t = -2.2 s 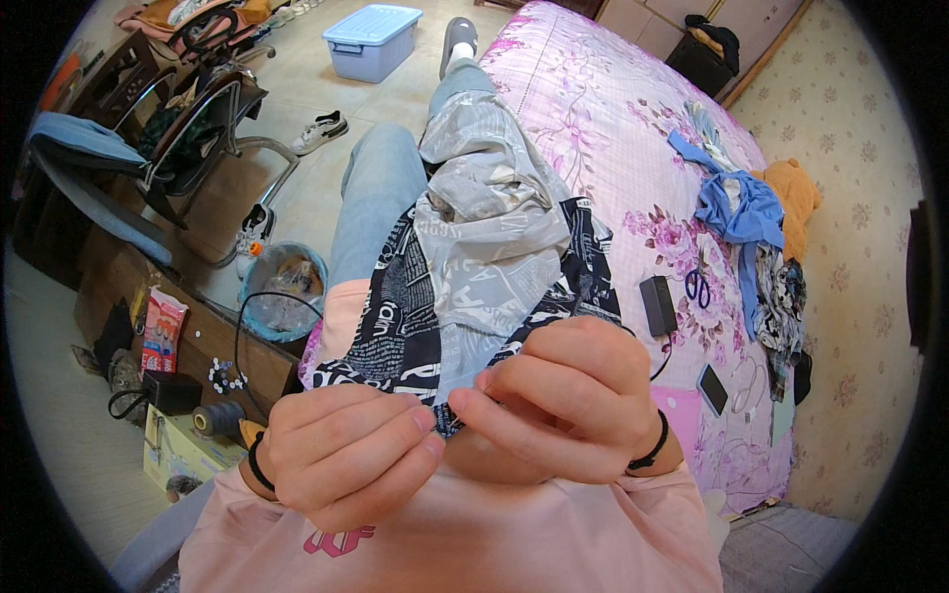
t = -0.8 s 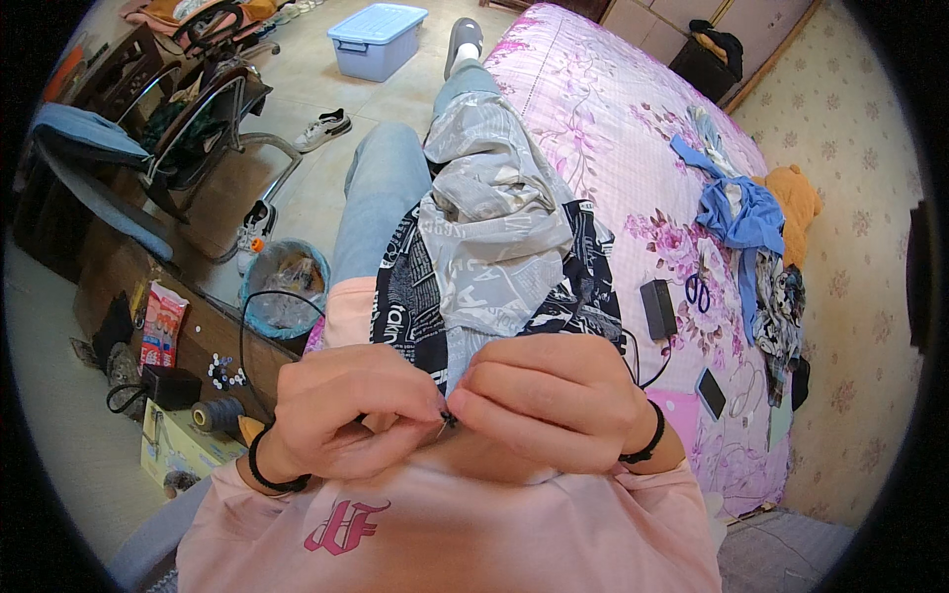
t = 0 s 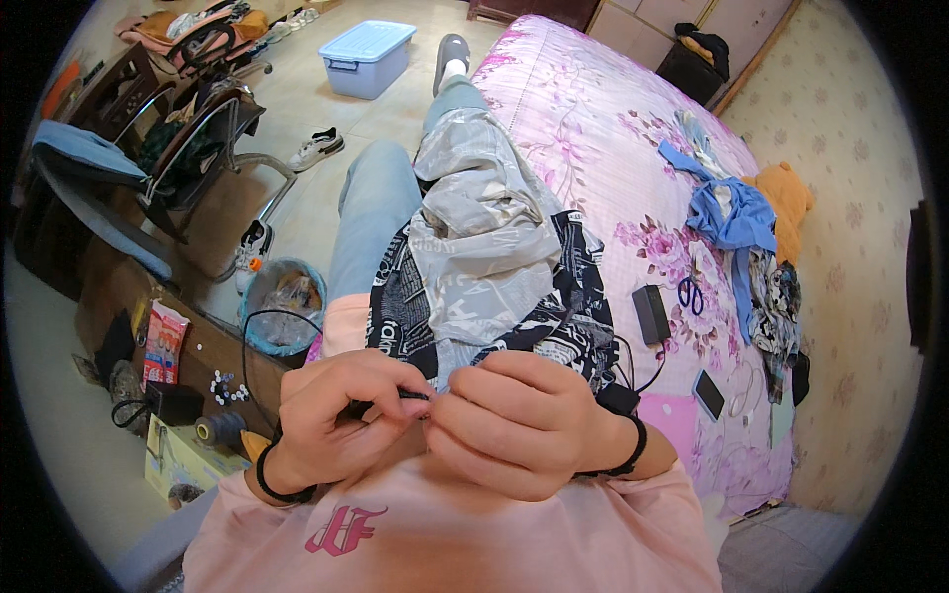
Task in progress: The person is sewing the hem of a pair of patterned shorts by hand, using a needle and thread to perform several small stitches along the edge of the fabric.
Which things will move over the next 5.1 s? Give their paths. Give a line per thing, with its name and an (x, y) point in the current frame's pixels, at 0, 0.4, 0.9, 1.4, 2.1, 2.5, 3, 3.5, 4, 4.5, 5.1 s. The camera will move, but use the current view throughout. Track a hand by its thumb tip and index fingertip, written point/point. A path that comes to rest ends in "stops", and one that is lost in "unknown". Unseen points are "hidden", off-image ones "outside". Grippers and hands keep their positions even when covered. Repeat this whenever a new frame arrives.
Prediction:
sewing needle with dark thread: hidden hidden hidden (448, 390) (444, 387) (440, 388) hidden hidden hidden (670, 235) (647, 224)
left hand: (426, 402)/(401, 401) (414, 371)/(389, 365) (418, 376)/(396, 362) (415, 386)/(397, 365) (417, 383)/(400, 369) (417, 395)/(409, 385) (418, 424)/(416, 414) (421, 433)/(423, 431) (428, 407)/(421, 403) (416, 388)/(399, 370) (416, 395)/(397, 380)
right hand: (459, 443)/(452, 421) (735, 315)/(741, 317) (735, 287)/(739, 290) (472, 411)/(468, 398) (471, 407)/(470, 394) (463, 405)/(462, 395) (452, 406)/(461, 382) (458, 397)/(453, 390) (496, 318)/(494, 317) (671, 245)/(672, 242) (655, 228)/(658, 226)

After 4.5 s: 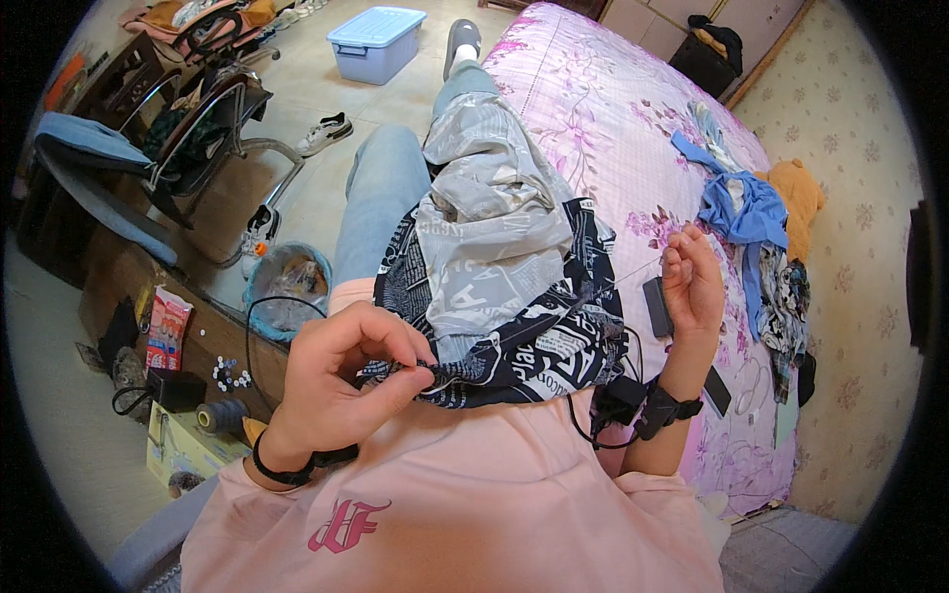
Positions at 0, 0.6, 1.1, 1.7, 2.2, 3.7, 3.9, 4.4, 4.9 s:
sewing needle with dark thread: (685, 225) (662, 213) (663, 207) hidden hidden (452, 403) (451, 404) hidden hidden
left hand: (421, 377)/(405, 358) (422, 384)/(403, 368) (425, 379)/(417, 354) (423, 382)/(417, 357) (431, 441)/(426, 436) (419, 451)/(418, 465) (418, 449)/(416, 461) (428, 422)/(411, 430) (413, 403)/(431, 399)
right hand: (686, 236)/(687, 232) (670, 217)/(673, 216) (675, 208)/(679, 205) (466, 367)/(454, 358) (521, 454)/(510, 448) (503, 391)/(480, 385) (504, 392)/(480, 386) (502, 405)/(489, 376) (479, 381)/(459, 368)

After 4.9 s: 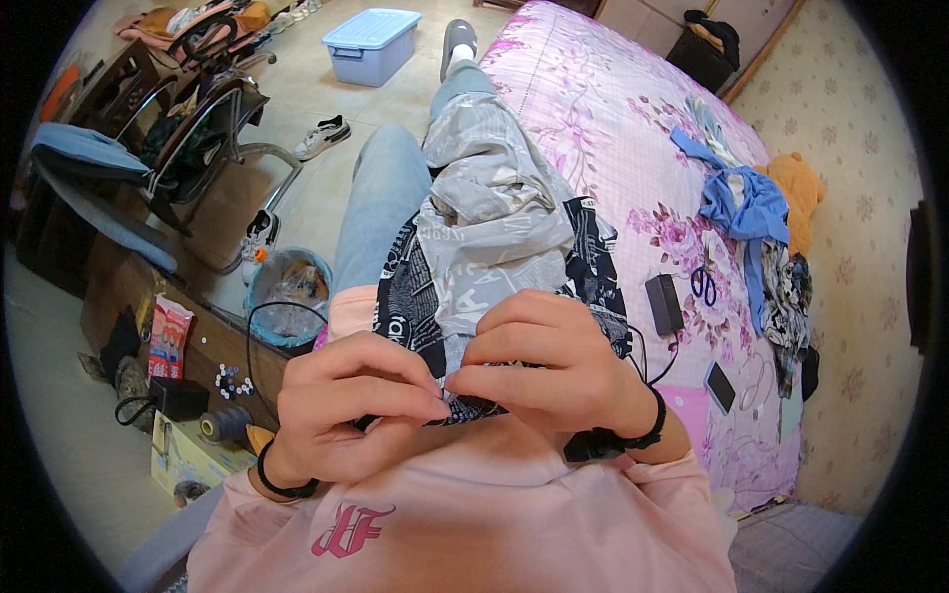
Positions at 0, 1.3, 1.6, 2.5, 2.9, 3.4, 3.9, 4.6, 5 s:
sewing needle with dark thread: hidden hidden hidden hidden hidden (445, 388) (446, 380) (432, 367) (429, 367)
left hand: (416, 411)/(433, 408) (438, 394)/(442, 375) (429, 375)/(428, 354) (429, 362)/(424, 337) (423, 374)/(420, 328) (415, 396)/(421, 349) (419, 393)/(415, 358) (403, 366)/(400, 342) (404, 364)/(394, 340)
right hand: (481, 388)/(461, 376) (464, 390)/(458, 368) (455, 383)/(440, 368) (776, 262)/(781, 259) (669, 289)/(667, 286) (485, 413)/(477, 388) (487, 417)/(476, 382) (473, 397)/(455, 380) (467, 397)/(450, 382)

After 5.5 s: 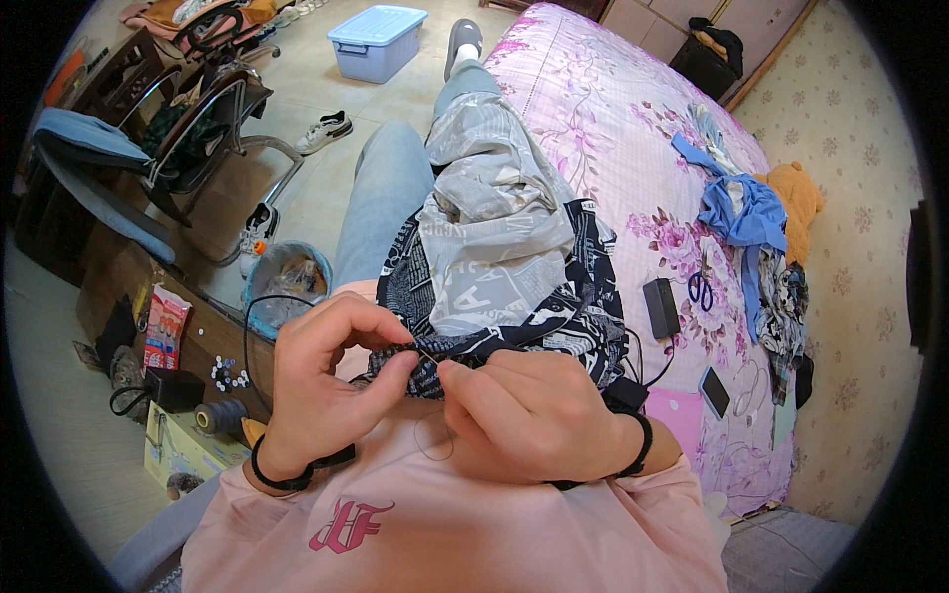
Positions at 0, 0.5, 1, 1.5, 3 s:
sewing needle with dark thread: (430, 357) (423, 350) hidden hidden (542, 268)
left hand: (401, 362)/(395, 339) (401, 357)/(389, 334) (403, 351)/(383, 347) (416, 366)/(386, 366) (419, 372)/(416, 366)
right hand: (465, 392)/(450, 372) (460, 402)/(452, 367) (442, 387)/(438, 359) (434, 387)/(443, 356) (567, 253)/(565, 247)

